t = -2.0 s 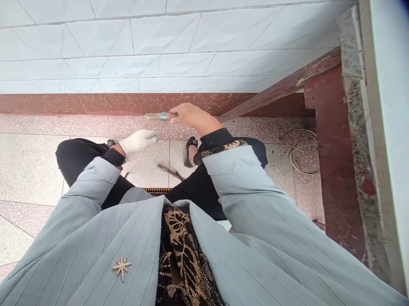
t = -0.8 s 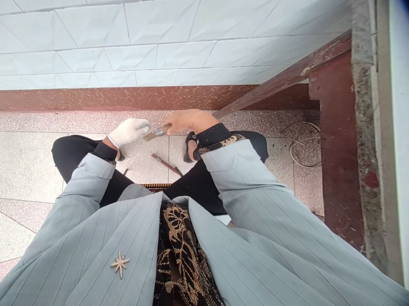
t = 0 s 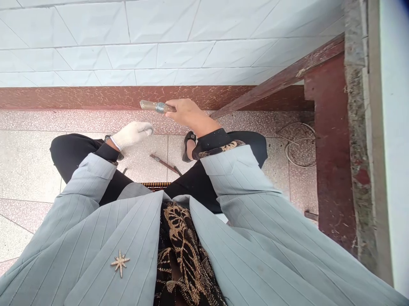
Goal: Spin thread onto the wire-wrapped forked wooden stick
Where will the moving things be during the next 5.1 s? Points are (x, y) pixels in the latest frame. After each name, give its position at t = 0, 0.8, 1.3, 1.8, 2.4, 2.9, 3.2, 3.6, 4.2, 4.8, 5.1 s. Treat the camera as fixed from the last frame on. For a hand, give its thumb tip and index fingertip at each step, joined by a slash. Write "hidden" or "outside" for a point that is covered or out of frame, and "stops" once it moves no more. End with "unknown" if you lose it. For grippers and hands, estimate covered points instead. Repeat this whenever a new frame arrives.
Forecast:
wire-wrapped forked wooden stick: (167, 109) (166, 102) (162, 122) (174, 93) (164, 134) (173, 93) (166, 111) (165, 139) (171, 99) (163, 141) (165, 119)
slim reddish-brown spindle: (164, 163) (161, 162) (160, 160) (161, 155) (163, 153) (162, 151) (162, 150) (163, 148) (162, 144) stops
left hand: (150, 132)/(149, 136) (147, 127)/(147, 131) (145, 132)/(144, 136) (145, 127)/(146, 131) (142, 128)/(144, 131) (148, 129)/(148, 134) (150, 133)/(148, 138) (146, 131)/(146, 135) (152, 136)/(151, 140) (143, 125)/(145, 129) (146, 126)/(147, 131)
right hand: (166, 116)/(165, 115) (160, 110)/(159, 111) (164, 128)/(162, 127) (165, 101)/(168, 104) (165, 140)/(162, 140) (166, 99)/(171, 101) (166, 117)/(164, 115) (167, 145)/(165, 145) (164, 106)/(167, 106) (165, 150)/(165, 148) (159, 125)/(158, 124)

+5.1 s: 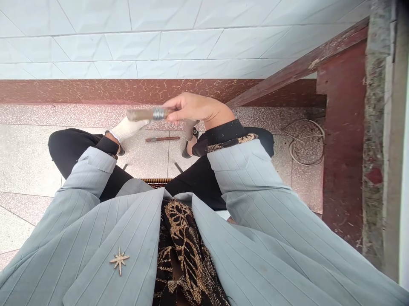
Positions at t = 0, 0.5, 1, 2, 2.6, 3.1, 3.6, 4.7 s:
wire-wrapped forked wooden stick: (167, 113) (168, 120) (166, 117) (170, 108) (166, 118) (179, 84) (166, 114) (164, 128)
slim reddish-brown spindle: (162, 139) (162, 137) (160, 135) (157, 130) (154, 131) stops
right hand: (161, 120)/(159, 119) (166, 129)/(165, 127) (165, 126)/(156, 121) (166, 117)/(163, 115) (168, 124)/(165, 124) (174, 88)/(177, 92) (166, 121)/(166, 119) (166, 133)/(162, 132)

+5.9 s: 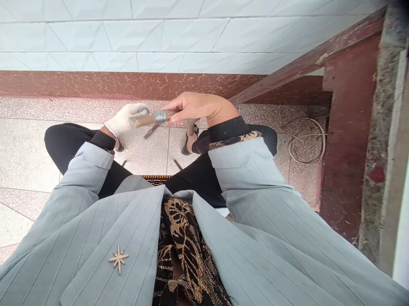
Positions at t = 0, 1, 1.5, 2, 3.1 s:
wire-wrapped forked wooden stick: (168, 115) (170, 104) (165, 120) (180, 83) (179, 80)
slim reddish-brown spindle: (153, 128) (151, 124) (150, 121) (150, 121) (145, 120)
right hand: (165, 126)/(161, 123) (158, 116)/(159, 113) (167, 127)/(166, 126) (173, 90)/(175, 91) (170, 85)/(177, 87)

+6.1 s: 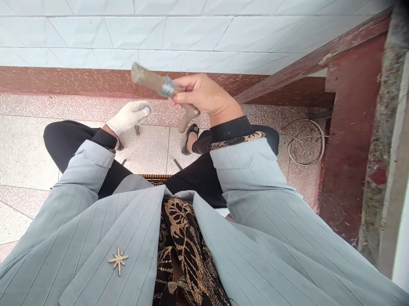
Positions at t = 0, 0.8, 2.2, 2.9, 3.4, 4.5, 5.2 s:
wire-wrapped forked wooden stick: (175, 91) (164, 128) (180, 85) (173, 104) (167, 123) (170, 112) (177, 73)
slim reddish-brown spindle: (136, 122) (133, 130) (132, 136) (128, 138) (130, 139) (134, 140) (135, 139)
left hand: (149, 113)/(148, 119) (146, 115)/(146, 120) (156, 123)/(156, 129) (151, 116)/(149, 121) (152, 125)/(151, 130) (154, 124)/(154, 129) (154, 121)/(154, 126)
right hand: (169, 102)/(169, 98) (166, 137)/(163, 135) (171, 92)/(176, 93) (169, 115)/(169, 111) (169, 129)/(172, 128) (170, 120)/(172, 118) (166, 76)/(176, 79)

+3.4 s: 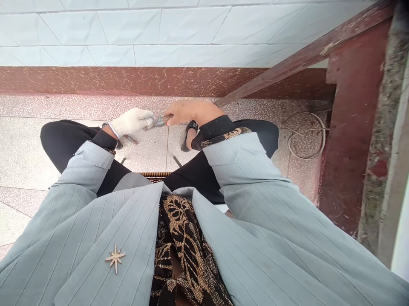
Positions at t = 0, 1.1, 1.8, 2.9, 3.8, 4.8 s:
wire-wrapped forked wooden stick: (165, 120) (167, 109) (173, 68) (166, 52) (152, 108) (158, 107)
slim reddish-brown spindle: (128, 137) (132, 138) (133, 138) (134, 124) (135, 131) (135, 133)
left hand: (150, 122)/(149, 128) (152, 121)/(152, 127) (152, 118)/(152, 124) (155, 111)/(154, 118) (140, 85)/(143, 90) (146, 99)/(146, 105)
right hand: (168, 126)/(170, 125) (168, 117)/(170, 115) (162, 72)/(173, 75) (157, 62)/(161, 62) (157, 114)/(161, 113) (161, 114)/(163, 114)

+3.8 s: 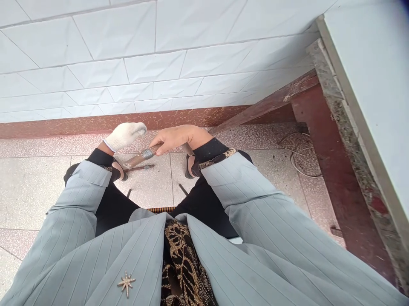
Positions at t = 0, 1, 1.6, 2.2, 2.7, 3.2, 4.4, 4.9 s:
wire-wrapped forked wooden stick: (153, 150) (159, 149) (163, 134) (171, 107) (165, 136) (163, 132) (162, 131) (166, 142)
slim reddish-brown spindle: (139, 167) (139, 170) (138, 166) (136, 162) (137, 169) (135, 161) (142, 174) (142, 175)
left hand: (142, 131)/(144, 133) (148, 142)/(148, 145) (151, 148)/(149, 152) (152, 144)/(154, 147) (153, 147)/(153, 151) (152, 144)/(152, 148) (149, 140)/(150, 143) (153, 148)/(152, 152)
right hand: (158, 156)/(162, 154) (162, 155)/(164, 155) (165, 138)/(167, 139) (162, 111)/(171, 114) (168, 141)/(169, 142) (159, 141)/(160, 139) (158, 138)/(158, 137) (169, 147)/(171, 147)

